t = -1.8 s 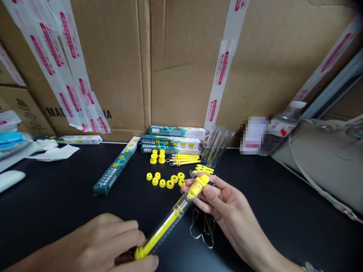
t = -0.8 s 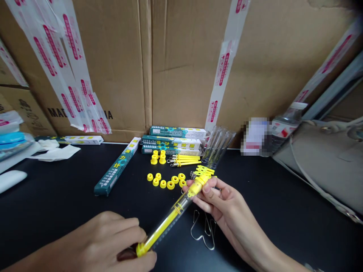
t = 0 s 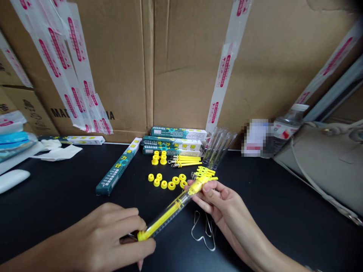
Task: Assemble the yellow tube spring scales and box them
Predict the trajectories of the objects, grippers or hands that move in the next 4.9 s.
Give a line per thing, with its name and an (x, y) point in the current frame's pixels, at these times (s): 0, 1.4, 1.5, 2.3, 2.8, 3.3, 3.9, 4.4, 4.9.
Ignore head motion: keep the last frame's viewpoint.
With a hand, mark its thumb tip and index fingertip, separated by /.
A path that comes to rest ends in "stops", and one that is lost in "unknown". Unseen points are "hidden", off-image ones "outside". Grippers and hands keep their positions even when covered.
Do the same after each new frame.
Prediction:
clear and yellow tube spring scale: (171, 211) (173, 209) (173, 208) (173, 190) (173, 192) (173, 198) (172, 194) (171, 200) (169, 192)
left hand: (148, 239)/(150, 247) (140, 241)/(155, 241) (141, 238)/(154, 240) (146, 204)/(153, 189) (143, 208)/(155, 193) (143, 216)/(157, 205) (134, 210)/(151, 197) (138, 209)/(152, 211) (129, 199)/(148, 199)
right hand: (202, 183)/(204, 190) (205, 181)/(203, 184) (206, 182)/(207, 189) (207, 183)/(202, 170) (209, 179)/(201, 168) (207, 178)/(200, 167) (208, 178)/(201, 166) (203, 178)/(195, 170) (201, 180)/(193, 172)

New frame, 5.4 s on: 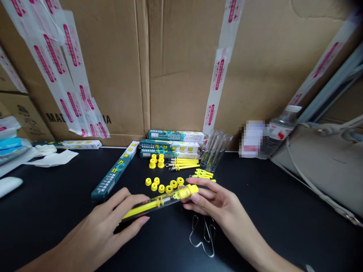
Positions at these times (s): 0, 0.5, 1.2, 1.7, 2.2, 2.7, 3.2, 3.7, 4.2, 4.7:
clear and yellow tube spring scale: (159, 202) (150, 216) (161, 209) (171, 190) (156, 199) (166, 180) (171, 179) (176, 181) stops
yellow scale top cap: (193, 190) (189, 206) (196, 189) (188, 158) (169, 166) (168, 146) (173, 151) (184, 154) (184, 155) (183, 151)
left hand: (140, 219)/(149, 204) (139, 221)/(149, 205) (153, 217)/(163, 194) (179, 201)/(183, 172) (165, 155)/(185, 163) (165, 137)/(177, 152) (172, 141)/(182, 157) (187, 147)/(192, 167) (186, 149)/(192, 162) (182, 140)/(191, 161)
right hand: (192, 194)/(187, 183) (184, 211)/(184, 202) (195, 191)/(190, 181) (188, 164)/(184, 149) (174, 175)/(161, 155) (169, 153)/(159, 141) (172, 143)/(163, 149) (187, 146)/(173, 150) (178, 146)/(184, 154) (184, 146)/(177, 148)

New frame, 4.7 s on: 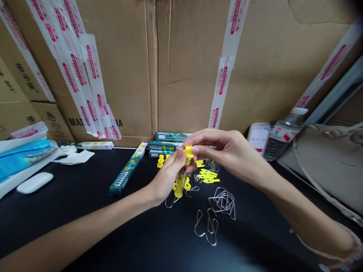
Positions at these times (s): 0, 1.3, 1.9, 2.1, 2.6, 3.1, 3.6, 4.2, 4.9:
clear and yellow tube spring scale: (183, 176) (183, 181) (179, 188) (177, 195) (176, 183) (181, 187) (180, 179) (180, 179) (183, 176)
yellow scale top cap: (189, 152) (187, 149) (190, 151) (189, 153) (186, 142) (187, 143) (183, 150) (186, 156) (188, 149)
left hand: (188, 143)/(196, 161) (182, 129)/(195, 158) (181, 129)/(196, 161) (180, 134)/(195, 163) (185, 132)/(193, 151) (191, 143)/(192, 151) (176, 129)/(191, 154) (172, 131)/(192, 164) (192, 141)/(192, 151)
right hand: (190, 148)/(184, 150) (186, 151)/(176, 139) (188, 156)/(182, 149) (189, 158)/(182, 151) (189, 143)/(178, 136) (186, 147)/(181, 138) (181, 158)/(173, 140) (186, 166)/(174, 148) (186, 154)/(177, 144)

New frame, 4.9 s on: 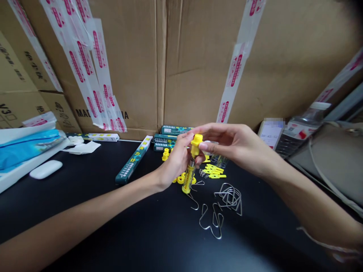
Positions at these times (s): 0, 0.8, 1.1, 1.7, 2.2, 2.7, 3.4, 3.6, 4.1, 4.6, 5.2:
clear and yellow tube spring scale: (191, 168) (207, 153) (205, 153) (192, 171) (190, 182) (193, 180) (191, 175) (191, 173) (189, 172) (187, 170) (182, 176)
yellow scale top cap: (197, 140) (221, 123) (221, 122) (221, 148) (220, 158) (223, 155) (224, 155) (226, 154) (231, 150) (233, 148) (216, 166)
left hand: (201, 132)/(200, 143) (202, 182)/(205, 152) (202, 191)/(199, 161) (169, 193)/(170, 192) (167, 203)/(165, 207) (164, 201)/(174, 191) (168, 194)/(171, 190) (169, 190)/(170, 191) (162, 181)/(164, 197) (161, 178)/(162, 196) (163, 184)/(155, 193)
right hand: (195, 145)/(185, 134) (221, 123)/(219, 119) (220, 122)/(219, 118) (220, 149)/(214, 136) (217, 163)/(213, 144) (223, 156)/(217, 143) (223, 156)/(218, 146) (226, 153)/(222, 144) (232, 148)/(229, 141) (234, 147)/(231, 141) (213, 168)/(208, 158)

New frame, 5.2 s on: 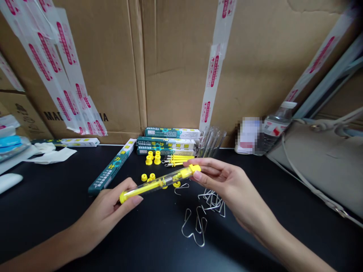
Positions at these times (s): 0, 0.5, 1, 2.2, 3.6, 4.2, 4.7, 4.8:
clear and yellow tube spring scale: (161, 183) (157, 192) (155, 197) (153, 190) (120, 222) (123, 224) stops
yellow scale top cap: (195, 169) (189, 178) (188, 181) (187, 178) (165, 213) (163, 212) stops
left hand: (140, 193)/(134, 204) (143, 204)/(141, 206) (143, 210)/(144, 200) (140, 200)/(145, 197) (164, 217)/(155, 219) (156, 222)/(154, 216) (160, 220)/(152, 218) (160, 221)/(152, 219)
right hand: (191, 172)/(188, 161) (184, 181)/(183, 173) (183, 183)/(181, 176) (182, 178)/(181, 175) (164, 212)/(164, 214) (161, 214)/(161, 213) (168, 210)/(161, 217) (173, 211)/(162, 221)

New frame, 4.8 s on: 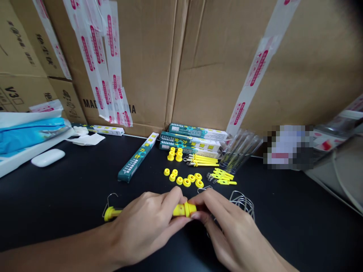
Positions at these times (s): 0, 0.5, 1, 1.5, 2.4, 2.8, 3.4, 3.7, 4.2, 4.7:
clear and yellow tube spring scale: (149, 212) (150, 219) (151, 216) (151, 215) (154, 213) (168, 204) (167, 204) (166, 204) (165, 203) (168, 201)
yellow scale top cap: (191, 209) (192, 221) (194, 220) (193, 218) (194, 219) (206, 214) (206, 214) (203, 210) (203, 211) (206, 207)
left hand: (185, 216)/(179, 212) (188, 221)/(183, 223) (196, 223)/(187, 221) (188, 219)/(182, 222) (189, 222)/(183, 216) (196, 219)/(196, 211) (190, 213)/(193, 212) (195, 205)/(195, 210) (201, 207)/(196, 210) (202, 211)/(202, 196)
right hand: (203, 210)/(191, 218) (193, 222)/(195, 237) (193, 213)/(197, 233) (195, 209)/(200, 236) (196, 218)/(200, 235) (208, 223)/(208, 229) (211, 217)/(206, 222) (206, 212)/(206, 224) (207, 203)/(207, 226) (205, 215)/(198, 197)

